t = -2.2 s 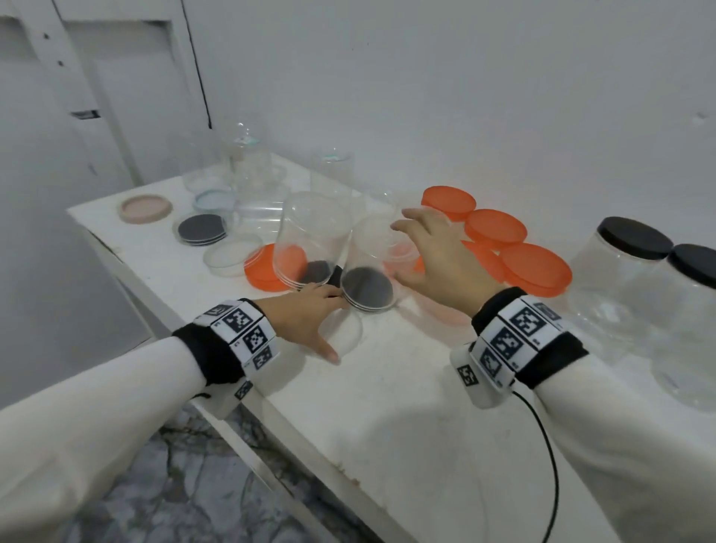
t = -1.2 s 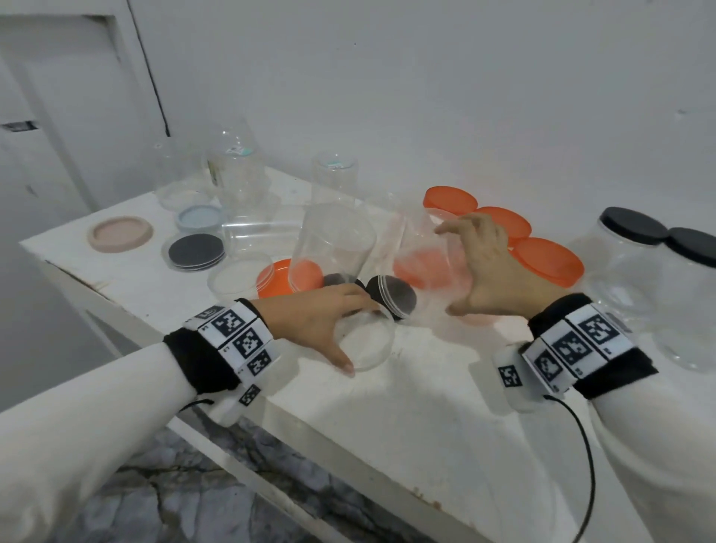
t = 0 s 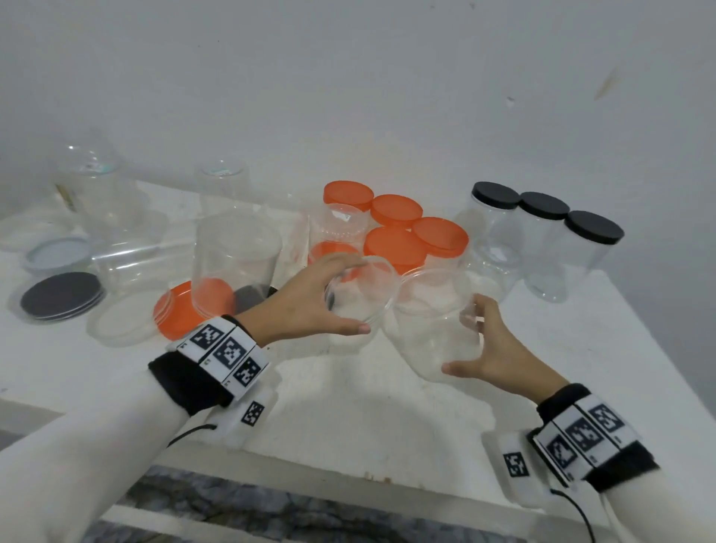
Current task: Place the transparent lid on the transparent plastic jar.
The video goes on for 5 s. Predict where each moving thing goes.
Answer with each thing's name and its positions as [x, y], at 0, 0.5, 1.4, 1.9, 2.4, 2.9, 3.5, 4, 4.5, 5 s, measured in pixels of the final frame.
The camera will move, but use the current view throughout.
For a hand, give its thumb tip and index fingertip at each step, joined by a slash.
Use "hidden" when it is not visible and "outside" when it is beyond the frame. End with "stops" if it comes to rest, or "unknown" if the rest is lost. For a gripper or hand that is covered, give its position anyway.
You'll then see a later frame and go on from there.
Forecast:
transparent lid: [362, 291] [460, 306] [472, 317] [464, 316] [455, 317] [455, 317] [453, 314] [452, 314] [457, 314] [473, 283]
transparent plastic jar: [432, 322] [446, 345] [450, 350] [449, 351] [442, 353] [441, 352] [441, 352] [441, 353] [445, 349] [460, 317]
left hand: [366, 326]/[370, 259] [466, 340]/[462, 275] [470, 353]/[480, 276] [462, 363]/[442, 286] [458, 361]/[442, 290] [458, 361]/[442, 289] [454, 361]/[442, 292] [451, 361]/[444, 291] [442, 353]/[442, 294] [467, 328]/[436, 258]
right hand: [437, 366]/[461, 298] [456, 372]/[474, 327] [459, 377]/[474, 316] [476, 350]/[423, 288] [464, 354]/[416, 285] [463, 353]/[418, 291] [451, 349]/[421, 281] [441, 342]/[428, 279] [450, 344]/[437, 287] [501, 295]/[496, 267]

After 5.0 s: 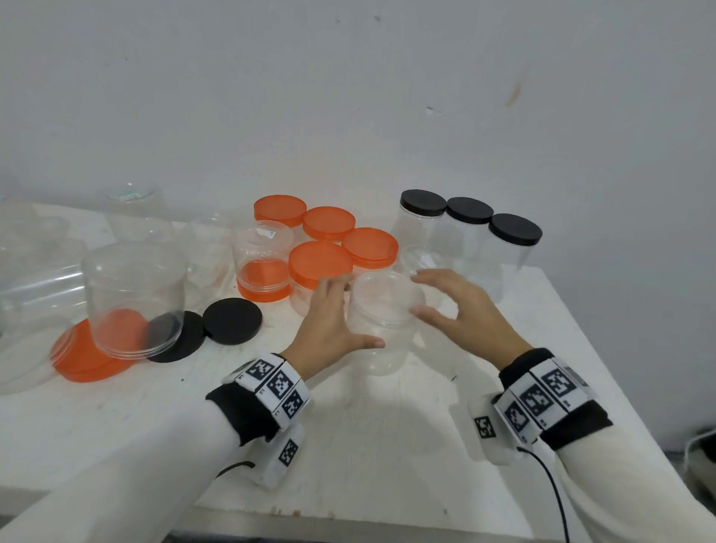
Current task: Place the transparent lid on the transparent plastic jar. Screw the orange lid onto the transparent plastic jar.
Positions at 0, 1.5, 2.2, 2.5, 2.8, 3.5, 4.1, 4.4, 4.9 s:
transparent lid: [386, 297] [387, 272] [378, 273] stops
transparent plastic jar: [381, 330] [384, 306] [384, 294] stops
transparent plastic jar: [424, 265] [459, 339] [301, 370] [246, 354] [217, 350] [184, 342] [189, 337] stops
large transparent plastic jar: [134, 299] [134, 299] [134, 299] [134, 299] [131, 288] [26, 189] [50, 191] [50, 191] [61, 202]
left hand: [385, 341]/[355, 272] [389, 317]/[386, 264] [173, 324]/[133, 282] [165, 309]/[87, 246] [149, 300]/[93, 236] [59, 208]/outside [80, 209]/[7, 169] [80, 211]/[9, 169] [89, 221]/[26, 181]
right hand: [410, 308]/[408, 279] [448, 354]/[430, 292] [316, 398]/[280, 313] [265, 381]/[245, 298] [241, 378]/[224, 296] [213, 375]/[202, 293] [213, 372]/[205, 290] [212, 371]/[204, 289] [208, 371]/[199, 291]

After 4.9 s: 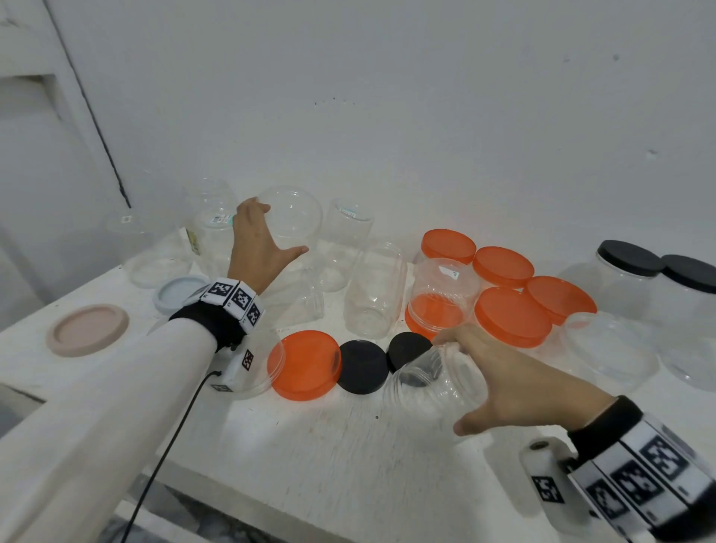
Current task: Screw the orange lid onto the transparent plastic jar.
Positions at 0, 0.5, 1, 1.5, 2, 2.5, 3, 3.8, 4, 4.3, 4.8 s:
transparent plastic jar: [436, 390] [434, 388] [434, 385] [432, 382] [436, 407] [432, 401] [438, 412] [442, 436] [442, 435] [439, 436] [429, 437]
large transparent plastic jar: [288, 228] [291, 249] [291, 259] stops
orange lid: [304, 365] [304, 365] [304, 365] [304, 365] [314, 376] [347, 369] [392, 360] [460, 403] [460, 403] [446, 395] [436, 403]
left hand: [306, 247]/[266, 208] [308, 259]/[276, 229] [301, 257]/[280, 236] [329, 307]/[332, 284] [297, 419]/[342, 344] [335, 415]/[369, 333] [394, 408]/[409, 317] [455, 450]/[475, 362] [452, 455]/[478, 356] [425, 465]/[425, 336] [416, 448]/[436, 378]
right hand: [447, 431]/[427, 338] [446, 429]/[424, 338] [444, 423]/[417, 332] [455, 421]/[439, 346] [448, 454]/[443, 360] [434, 455]/[447, 358] [451, 457]/[460, 374] [448, 457]/[460, 381] [449, 461]/[461, 378] [464, 443]/[468, 339] [452, 443]/[396, 357]

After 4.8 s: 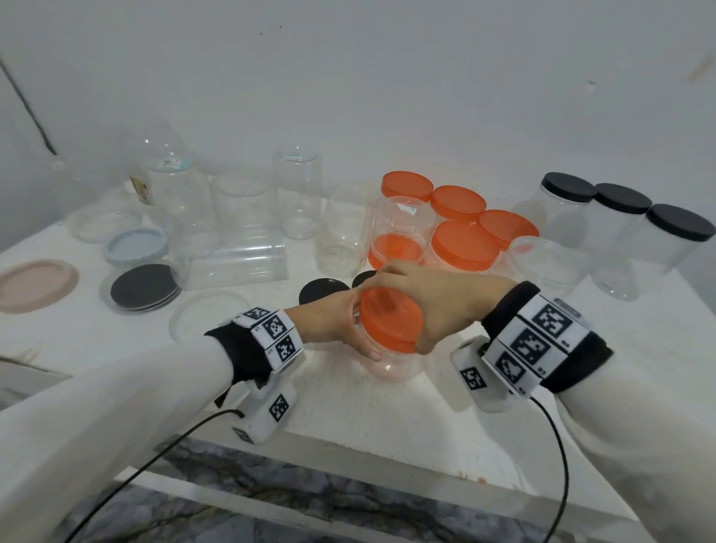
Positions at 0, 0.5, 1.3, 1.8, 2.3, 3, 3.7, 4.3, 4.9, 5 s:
transparent lid: [548, 261] [548, 261] [548, 261] [548, 261] [548, 261] [548, 261] [538, 258] [587, 271] stops
transparent plastic jar: [535, 278] [535, 278] [535, 278] [535, 278] [535, 278] [535, 278] [531, 286] [577, 301] stops
transparent plastic jar: [392, 352] [391, 352] [392, 351] [393, 351] [393, 351] [394, 352] [462, 329] [499, 320] [505, 317] [505, 317]
orange lid: [395, 318] [395, 320] [396, 319] [399, 318] [399, 319] [400, 319] [479, 298] [519, 289] [527, 285] [527, 285]
left hand: [380, 361]/[397, 302] [379, 361]/[399, 299] [379, 360]/[399, 300] [381, 362]/[399, 301] [379, 359]/[396, 302] [381, 362]/[391, 313] [468, 339]/[448, 275] [512, 330]/[476, 273] [488, 304]/[455, 259] [444, 283]/[429, 244]
right hand: [410, 350]/[358, 282] [388, 349]/[356, 290] [401, 357]/[356, 294] [377, 345]/[358, 283] [368, 341]/[362, 277] [378, 347]/[368, 275] [525, 290]/[530, 251] [583, 303]/[587, 261] [572, 280]/[582, 242] [550, 269]/[557, 232]

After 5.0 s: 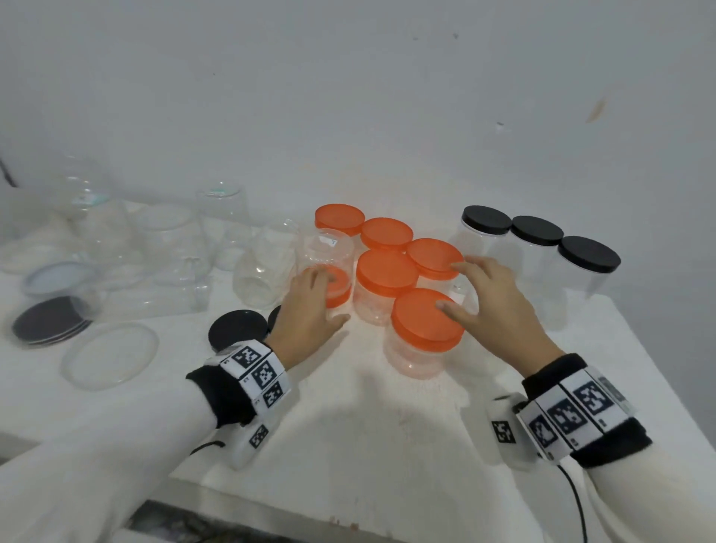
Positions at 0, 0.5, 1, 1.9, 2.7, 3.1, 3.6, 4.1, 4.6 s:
transparent lid: [500, 298] [514, 303] stops
transparent plastic jar with small sticker: [328, 256] [322, 258] [332, 261] [387, 214] [402, 257] [377, 264] [327, 336] [323, 362] [323, 382]
orange lid: [329, 287] [329, 287] [329, 287] [327, 288] [334, 282] [305, 275] [233, 303] [255, 318] [328, 343]
left hand: [347, 315]/[334, 276] [275, 292]/[272, 250] [248, 298]/[255, 254] [318, 290]/[319, 255] [334, 308]/[341, 261] [304, 307]/[313, 248] [217, 345]/[236, 273] [228, 367]/[249, 297] [296, 384]/[325, 322]
right hand: [436, 302]/[448, 265] [309, 275]/[324, 241] [294, 265]/[323, 223] [344, 232]/[401, 175] [384, 293]/[417, 216] [357, 305]/[392, 232] [297, 383]/[333, 308] [301, 404]/[326, 337] [302, 405]/[326, 335]

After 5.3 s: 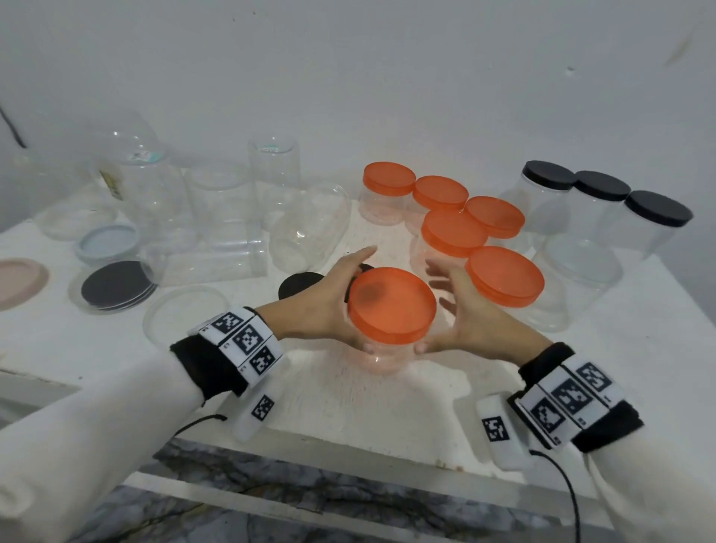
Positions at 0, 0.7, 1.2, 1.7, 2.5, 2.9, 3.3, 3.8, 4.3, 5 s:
transparent plastic jar with small sticker: [387, 341] [379, 345] [379, 346] [379, 346] [380, 346] [380, 346] [380, 346] [380, 345] [381, 347] [394, 255]
orange lid: [392, 303] [382, 311] [385, 309] [383, 310] [385, 311] [385, 311] [386, 310] [383, 311] [386, 310] [409, 233]
left hand: [374, 353]/[374, 250] [367, 354]/[382, 293] [369, 352]/[380, 293] [368, 353]/[382, 290] [371, 355]/[382, 294] [372, 354]/[381, 295] [370, 353]/[378, 295] [368, 353]/[381, 293] [372, 354]/[378, 301] [326, 229]/[323, 210]
right hand: [409, 349]/[422, 260] [410, 342]/[341, 284] [364, 336]/[363, 264] [385, 345]/[345, 277] [374, 341]/[344, 274] [364, 338]/[346, 271] [365, 337]/[351, 261] [392, 356]/[340, 283] [373, 345]/[352, 272] [406, 273]/[384, 189]

